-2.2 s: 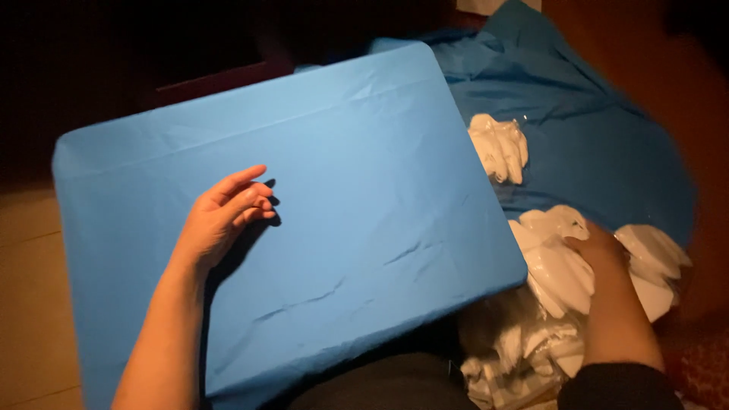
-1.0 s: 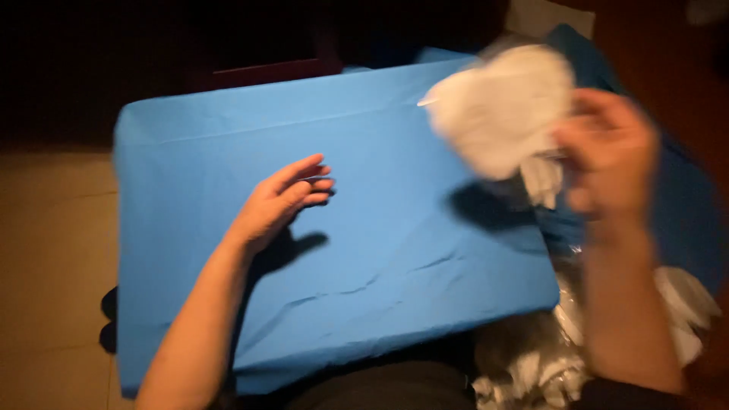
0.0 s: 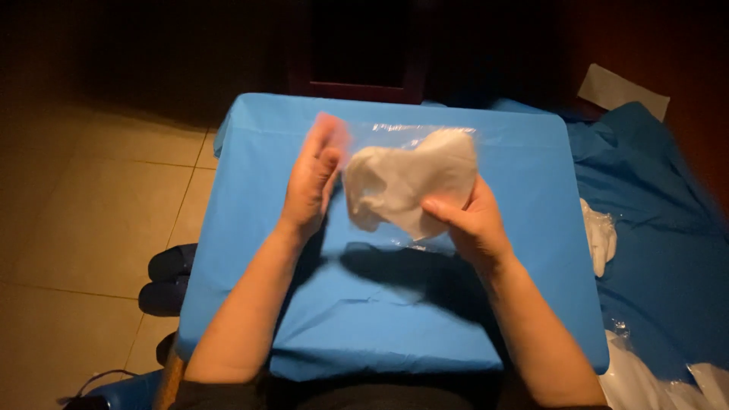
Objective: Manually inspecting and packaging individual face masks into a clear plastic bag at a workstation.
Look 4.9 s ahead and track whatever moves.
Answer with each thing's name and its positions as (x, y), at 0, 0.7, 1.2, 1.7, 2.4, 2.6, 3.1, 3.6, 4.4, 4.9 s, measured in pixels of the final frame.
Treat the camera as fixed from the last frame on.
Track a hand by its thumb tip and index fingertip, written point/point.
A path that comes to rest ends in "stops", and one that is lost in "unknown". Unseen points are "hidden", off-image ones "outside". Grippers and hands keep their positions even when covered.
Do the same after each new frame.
clear plastic bag: (410, 184) (376, 130) (285, 172) (281, 168) stops
stack of white face masks: (412, 184) (376, 199) (498, 170) (506, 160) (509, 157) stops
left hand: (338, 152)/(332, 123) (331, 100)/(344, 84) (272, 129)/(263, 129) (346, 164)/(322, 134) (346, 178)/(337, 155) (356, 173)/(355, 153) (355, 175)/(354, 156) (352, 173)/(353, 153) (371, 180)/(378, 167) (371, 180)/(378, 166)
right hand: (419, 208)/(438, 161) (388, 204)/(397, 165) (509, 158)/(532, 138) (523, 149)/(547, 133) (527, 150)/(550, 134) (531, 150)/(549, 134) (530, 150)/(546, 138) (528, 153)/(540, 149) (527, 154)/(548, 141) (539, 145)/(548, 142)

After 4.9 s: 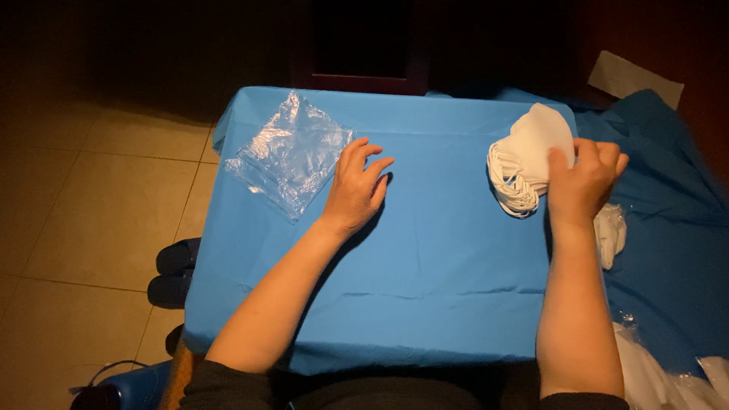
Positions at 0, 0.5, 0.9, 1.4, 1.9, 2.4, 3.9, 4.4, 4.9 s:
white face mask: (541, 139) (463, 154) (434, 182) (435, 172) (430, 176) (432, 178) (432, 178) hidden hidden
white face mask: hidden (541, 147) (541, 147) (541, 147) (541, 147) (537, 145) (487, 148) (441, 165) (435, 171)
left hand: (381, 175)/(389, 161) (419, 198)/(393, 139) (421, 208)/(403, 140) (380, 173)/(385, 157) (378, 177)/(381, 165) (387, 172)/(384, 161) (402, 178)/(395, 138) (386, 171)/(387, 143) (384, 177)/(389, 159)
right hand: (559, 150)/(569, 147) (488, 165)/(489, 159) (461, 190)/(461, 183) (466, 176)/(469, 150) (456, 181)/(453, 173) (548, 161)/(575, 149) (517, 164)/(512, 143) (468, 172)/(465, 154) (462, 173)/(456, 160)

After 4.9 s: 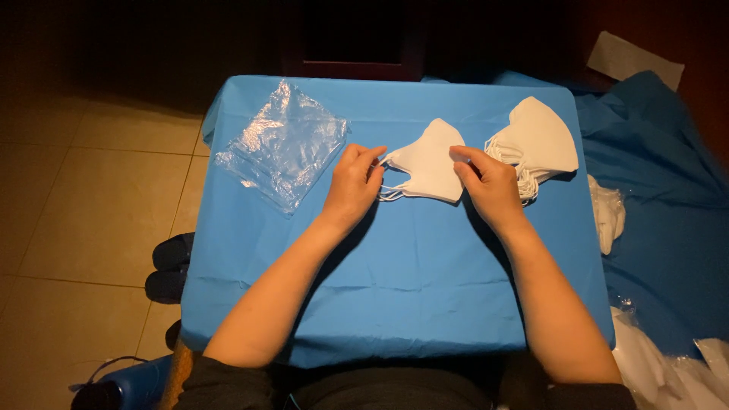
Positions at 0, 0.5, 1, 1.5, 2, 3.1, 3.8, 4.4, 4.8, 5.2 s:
white face mask: (540, 137) (540, 137) (540, 137) (534, 133) (535, 130) (435, 153) (428, 165) stops
left hand: (379, 168)/(383, 149) (373, 173)/(379, 158) (379, 166)/(381, 151) (378, 166)/(381, 151) (377, 168)/(381, 151) (380, 163)/(375, 132) (381, 172)/(382, 152) stops
right hand: (459, 163)/(453, 149) (458, 170)/(455, 158) (554, 151)/(574, 139) (553, 153)/(566, 146) (557, 153)/(574, 130) (464, 166)/(472, 130) (456, 175)/(454, 158) (550, 149)/(563, 133) (545, 150)/(568, 142) (548, 151)/(556, 149)

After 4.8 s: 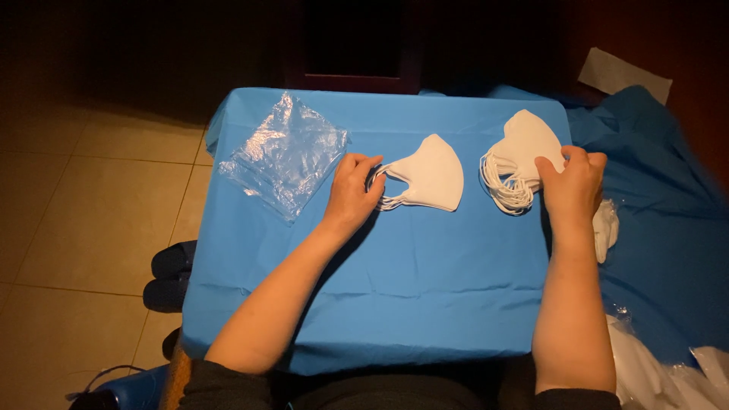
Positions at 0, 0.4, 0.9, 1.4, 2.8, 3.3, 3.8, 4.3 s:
white face mask: (529, 145) (529, 144) (515, 134) (442, 161) (432, 174) stops
left hand: (380, 175)/(380, 156) (380, 176)/(381, 157) (385, 172)/(385, 154) (403, 186)/(408, 158) (383, 181)/(381, 165) (380, 176)/(379, 159) stops
right hand: (540, 160)/(562, 152) (544, 160)/(551, 159) (544, 150)/(549, 148) (463, 172)/(479, 166) (477, 170)/(479, 156) (548, 162)/(564, 153) (551, 163)/(556, 158) (566, 162)/(555, 134)

